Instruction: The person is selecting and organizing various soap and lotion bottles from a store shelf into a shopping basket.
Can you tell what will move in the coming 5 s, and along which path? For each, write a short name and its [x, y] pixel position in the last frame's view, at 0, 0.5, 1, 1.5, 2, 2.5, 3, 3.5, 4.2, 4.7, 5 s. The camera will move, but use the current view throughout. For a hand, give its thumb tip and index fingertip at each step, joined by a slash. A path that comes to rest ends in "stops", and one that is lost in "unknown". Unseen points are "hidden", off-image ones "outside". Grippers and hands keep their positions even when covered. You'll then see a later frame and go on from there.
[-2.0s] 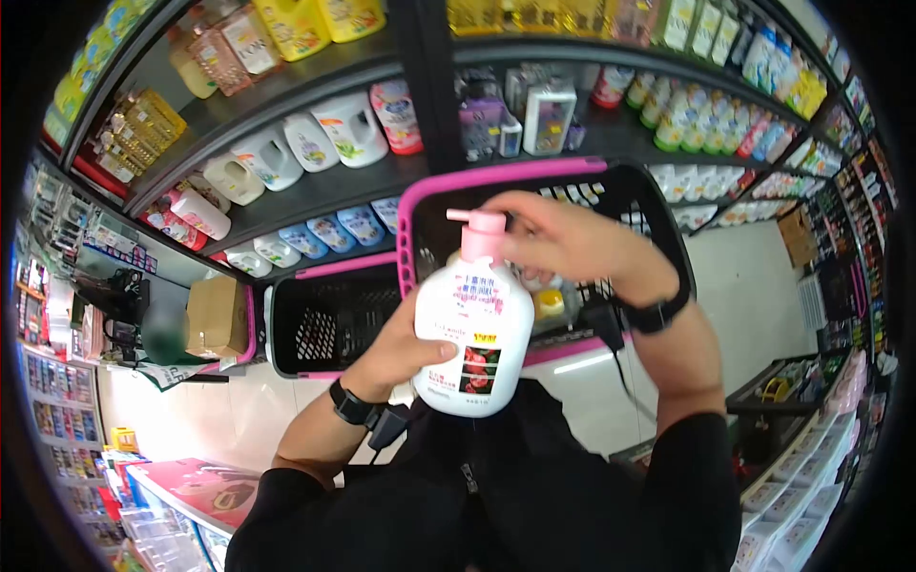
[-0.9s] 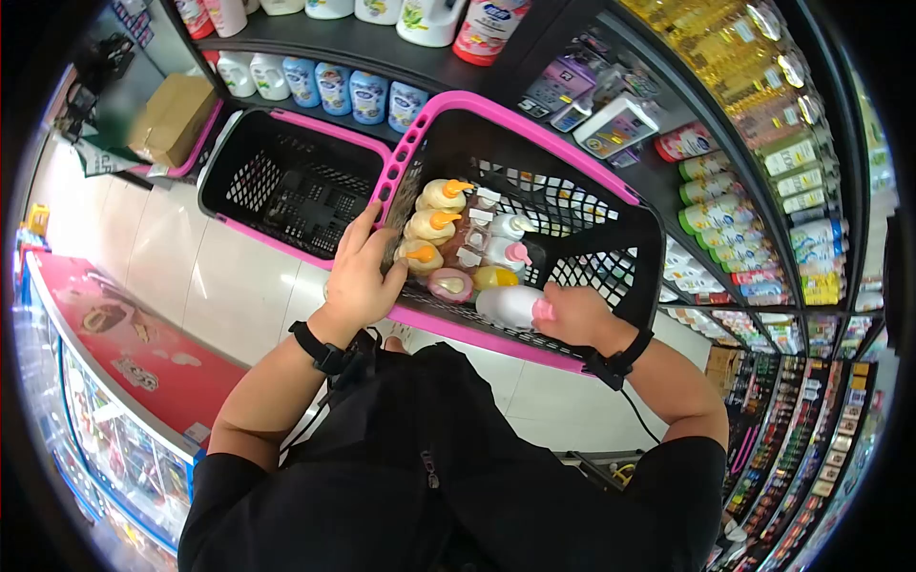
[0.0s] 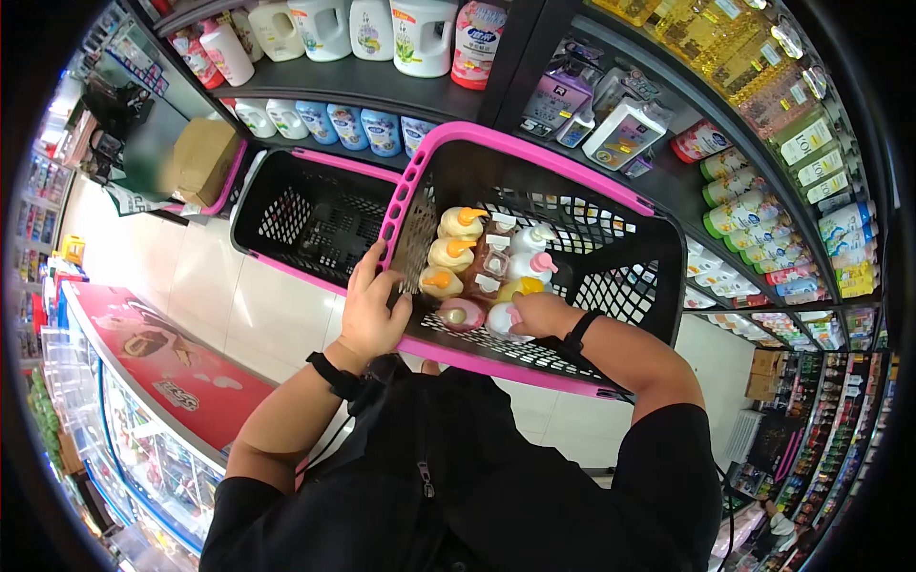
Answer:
pale pink lotion bottle with pink pump: [228, 53] [228, 53] [228, 53] [228, 53] [231, 52] [239, 53] [233, 55] [216, 151] [266, 170] [428, 264] [547, 340]
left hand: [402, 298]/[400, 277] [403, 301]/[400, 281] [378, 295]/[380, 259] [221, 99]/[215, 89] [221, 44]/[201, 32] [227, 42]/[209, 32] [221, 40]/[215, 31] [189, 127]/[203, 109] [212, 221]/[275, 162] [383, 331]/[424, 242] [473, 383]/[517, 302]
right hand: [514, 333]/[522, 309] [505, 338]/[511, 309] [500, 315]/[506, 281] [353, 301]/[371, 279] [368, 323]/[389, 318] [373, 319]/[395, 321] [376, 323]/[396, 327] [287, 231]/[316, 191] [226, 190]/[282, 133] [484, 252]/[504, 188] [596, 368]/[613, 326]

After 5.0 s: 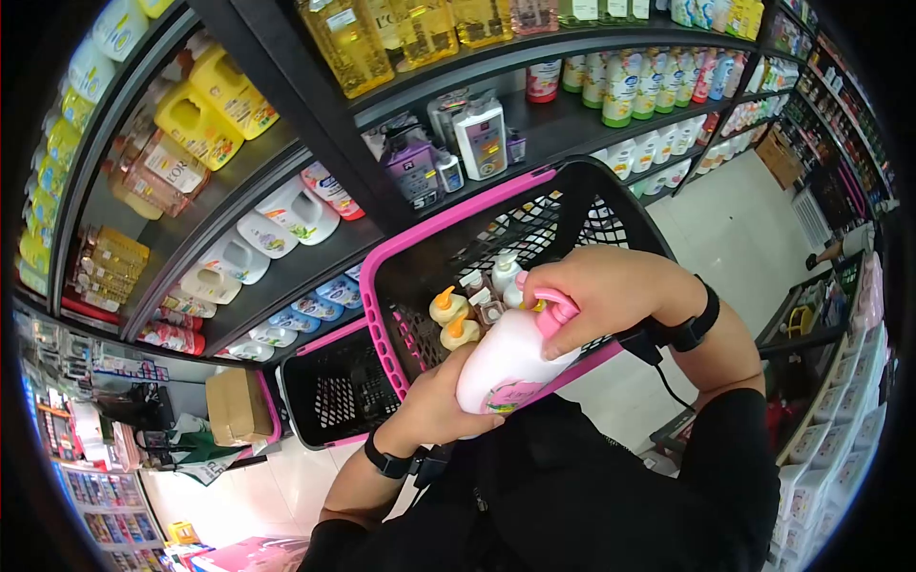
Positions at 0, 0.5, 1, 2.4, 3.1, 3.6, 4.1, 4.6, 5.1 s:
pale pink lotion bottle with pink pump: [518, 355] [563, 287] [558, 264] [543, 264] stops
left hand: [498, 422]/[485, 345] [504, 369]/[491, 326] [432, 383]/[396, 357] [337, 370]/[323, 362] [166, 343]/[161, 349] [161, 328]/[149, 343] [154, 325]/[143, 337] [157, 320]/[148, 336] [169, 329]/[148, 335]
right hand: [548, 351]/[542, 309] [575, 280]/[591, 254] [555, 256]/[562, 238] [546, 268]/[546, 249] [418, 399]/[426, 393] [412, 400]/[430, 392] [417, 395]/[433, 396] [417, 394]/[432, 395] [409, 398]/[431, 393]

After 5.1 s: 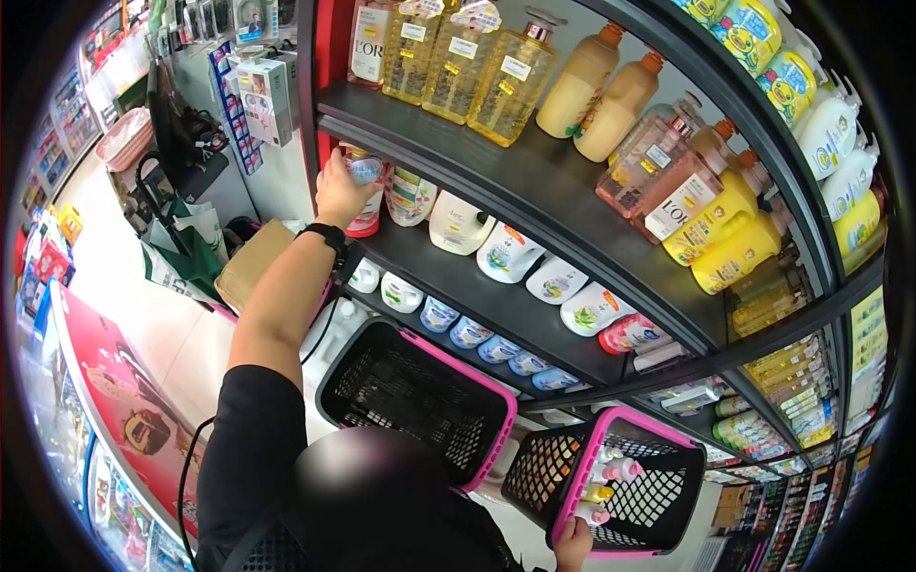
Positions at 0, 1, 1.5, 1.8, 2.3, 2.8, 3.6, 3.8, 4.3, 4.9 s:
pink and red floral bottle with gold pump: [361, 193] [361, 229] [526, 517] outside outside outside [688, 531] [665, 522] [626, 497] [621, 494]
left hand: [374, 188]/[338, 148] [370, 221]/[340, 190] [509, 498]/[506, 435] outside/[631, 545] outside outside/[678, 556] [587, 522]/[600, 498] [585, 522]/[593, 503] [586, 520]/[587, 505] [582, 519]/[582, 505]
right hand: [568, 519]/[569, 520] [571, 518]/[570, 521] [590, 513]/[602, 497] outside/[663, 564] outside outside [699, 525]/[707, 523] [672, 517]/[677, 511] [634, 494]/[637, 490] [626, 499]/[630, 489]

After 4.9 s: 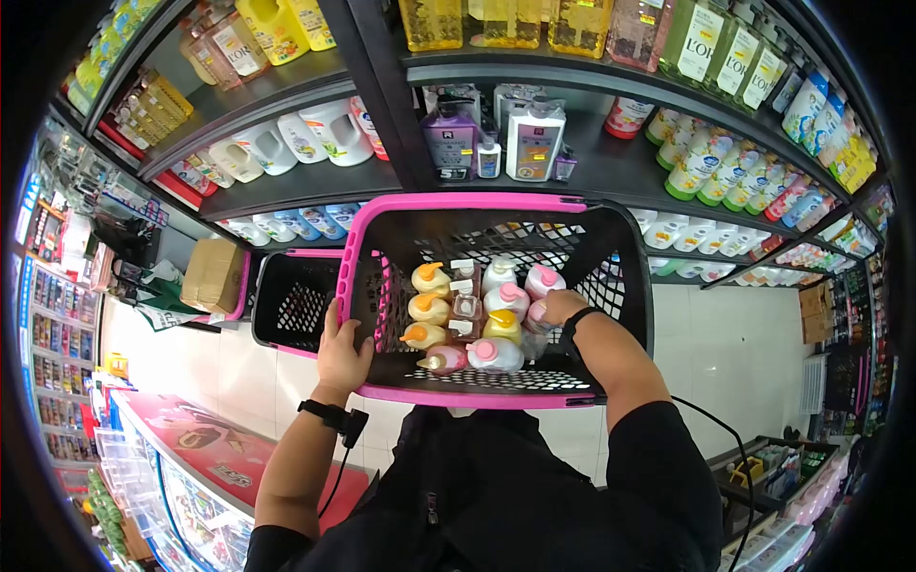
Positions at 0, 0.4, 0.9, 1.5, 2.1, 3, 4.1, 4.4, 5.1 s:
pink and red floral bottle with gold pump: [540, 317] [542, 315] [542, 315] [542, 315] [542, 315] [542, 315] [536, 318] [539, 318] [352, 336]
left hand: [367, 343]/[356, 323] [366, 343]/[355, 326] [361, 346]/[351, 327] [361, 349]/[353, 332] [362, 348]/[354, 330] [364, 346]/[358, 330] [351, 348]/[343, 332] [346, 394]/[340, 385] [290, 414]/[285, 399]
right hand: [540, 321]/[551, 308] [545, 341]/[554, 320] [555, 360]/[568, 348] [566, 360]/[580, 340] [566, 359]/[572, 361] [555, 361]/[561, 365] [543, 319]/[552, 297] [542, 316]/[555, 295] [376, 304]/[416, 279]

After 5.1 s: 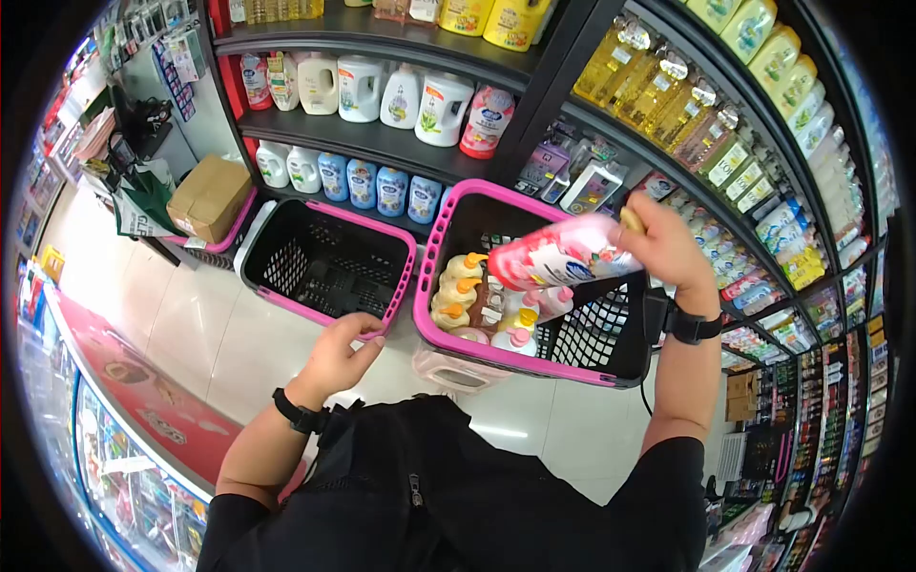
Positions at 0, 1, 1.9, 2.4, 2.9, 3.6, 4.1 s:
pink and red floral bottle with gold pump: [565, 255] [182, 265] [254, 152] [235, 106] [243, 81] [243, 90] [245, 93]
left hand: [381, 342]/[380, 324] [198, 307]/[193, 266] [247, 183]/[263, 160] [228, 128]/[247, 109] [242, 97]/[245, 87] [234, 112]/[239, 107] [238, 114]/[243, 109]
right hand: [609, 234]/[631, 229] [188, 244]/[190, 190] [269, 140]/[288, 129] [230, 126]/[253, 107] [242, 95]/[260, 80] [238, 104]/[255, 87] [238, 114]/[257, 101]

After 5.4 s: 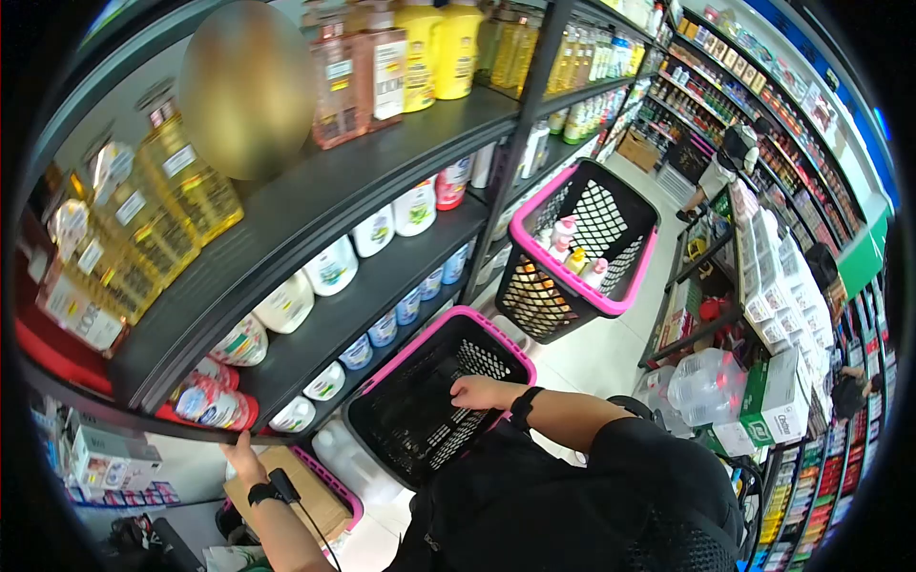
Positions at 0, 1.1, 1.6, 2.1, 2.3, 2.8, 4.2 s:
pale pink lotion bottle with pink pump: [564, 230] [564, 230] [560, 231] [569, 235] [577, 234] [605, 184] [342, 407]
left hand: [244, 432]/[224, 420] [437, 464]/[419, 468] [507, 543]/[509, 548] [499, 530]/[487, 538] [496, 537]/[485, 542] [487, 355]/[470, 353] [388, 436]/[354, 400]
right hand: [450, 405]/[452, 396] [583, 228]/[585, 218] [564, 229]/[566, 221] [570, 232]/[576, 229] [577, 229]/[583, 226] [611, 181]/[616, 176] [358, 402]/[307, 368]

